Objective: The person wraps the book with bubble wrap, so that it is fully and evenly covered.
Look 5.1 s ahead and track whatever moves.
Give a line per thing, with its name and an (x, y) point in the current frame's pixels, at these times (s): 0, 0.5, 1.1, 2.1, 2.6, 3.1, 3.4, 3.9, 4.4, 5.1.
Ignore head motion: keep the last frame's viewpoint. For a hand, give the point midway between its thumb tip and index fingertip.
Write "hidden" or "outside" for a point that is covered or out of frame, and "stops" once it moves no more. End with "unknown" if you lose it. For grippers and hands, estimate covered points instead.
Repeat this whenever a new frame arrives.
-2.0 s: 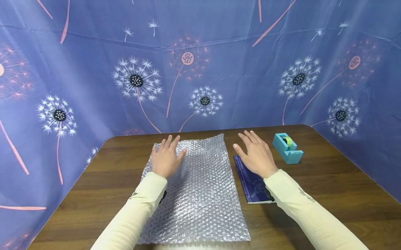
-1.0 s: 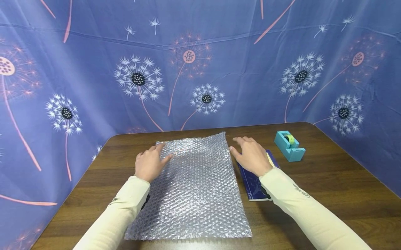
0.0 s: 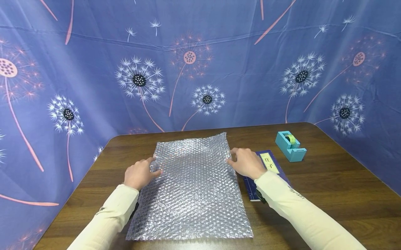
left hand: (161, 167) (160, 179) (159, 180) (161, 178) (161, 177) (172, 169) (188, 166) (211, 163) (232, 165) (248, 179)
right hand: (233, 158) (233, 168) (233, 177) (232, 179) (232, 178) (243, 172) (252, 170) (267, 167) (276, 166) (280, 169)

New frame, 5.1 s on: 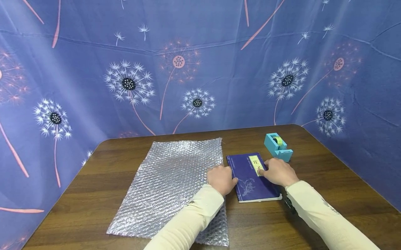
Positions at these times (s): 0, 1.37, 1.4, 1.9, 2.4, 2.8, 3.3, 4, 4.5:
dark blue book with yellow label: (252, 177) (252, 177) (252, 177) (251, 171) (251, 172) (250, 170) (249, 170) (248, 169) (242, 166)
left hand: (237, 180) (239, 180) (239, 180) (239, 166) (243, 174) (240, 174) (238, 173) (235, 170) (229, 169)
right hand: (268, 170) (268, 174) (268, 174) (267, 176) (267, 169) (266, 167) (267, 167) (267, 165) (262, 162)

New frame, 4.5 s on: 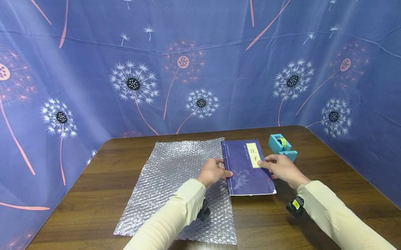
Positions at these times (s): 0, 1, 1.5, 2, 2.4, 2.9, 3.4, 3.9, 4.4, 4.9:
dark blue book with yellow label: (247, 167) (222, 164) (206, 167) (194, 170) (190, 172) (188, 174) (188, 175) (188, 175) (188, 174) (186, 171)
left hand: (232, 169) (209, 167) (194, 170) (183, 173) (179, 177) (178, 180) (178, 182) (177, 182) (181, 178) (186, 185)
right hand: (266, 163) (241, 160) (226, 161) (213, 162) (207, 167) (206, 167) (206, 167) (206, 167) (210, 170) (222, 181)

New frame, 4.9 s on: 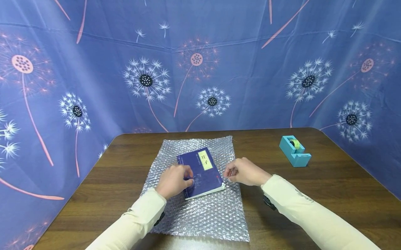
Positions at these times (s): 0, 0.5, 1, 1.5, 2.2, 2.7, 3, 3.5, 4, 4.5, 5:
clear bubble wrap sheet: (195, 194) (195, 194) (195, 194) (202, 194) (198, 184) (197, 179) (196, 178) (196, 177) (199, 178) (203, 177) (216, 176)
dark blue book with yellow label: (200, 172) (200, 172) (200, 172) (200, 172) (200, 172) (200, 172) (200, 172) (200, 172) (199, 170) (203, 171) (214, 172)
left hand: (196, 184) (199, 203) (201, 216) (199, 224) (201, 194) (195, 182) (193, 184) (193, 182) (199, 183) (204, 185) (215, 189)
right hand: (232, 181) (237, 194) (240, 200) (235, 197) (234, 190) (231, 181) (229, 179) (221, 173) (214, 179) (220, 181) (233, 186)

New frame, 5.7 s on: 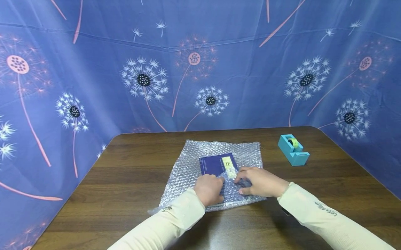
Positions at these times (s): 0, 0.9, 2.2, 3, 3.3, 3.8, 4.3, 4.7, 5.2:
right hand: (240, 191) (263, 165) (254, 173) (240, 178) (236, 180) (232, 179) stops

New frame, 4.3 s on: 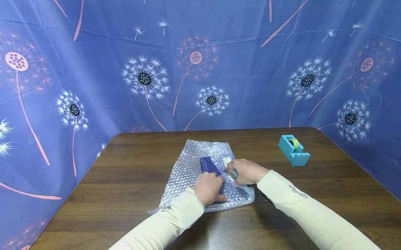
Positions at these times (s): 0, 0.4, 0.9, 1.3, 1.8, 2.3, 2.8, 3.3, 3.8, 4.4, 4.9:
clear bubble wrap sheet: (219, 174) (217, 176) (216, 178) (212, 179) (211, 179) (211, 179) (212, 179) (214, 178) (215, 179) (220, 178) (223, 179)
left hand: (227, 193) (227, 194) (217, 191) (195, 183) (172, 186) (173, 190) (177, 187) (191, 182) (199, 174) (215, 172) (226, 178)

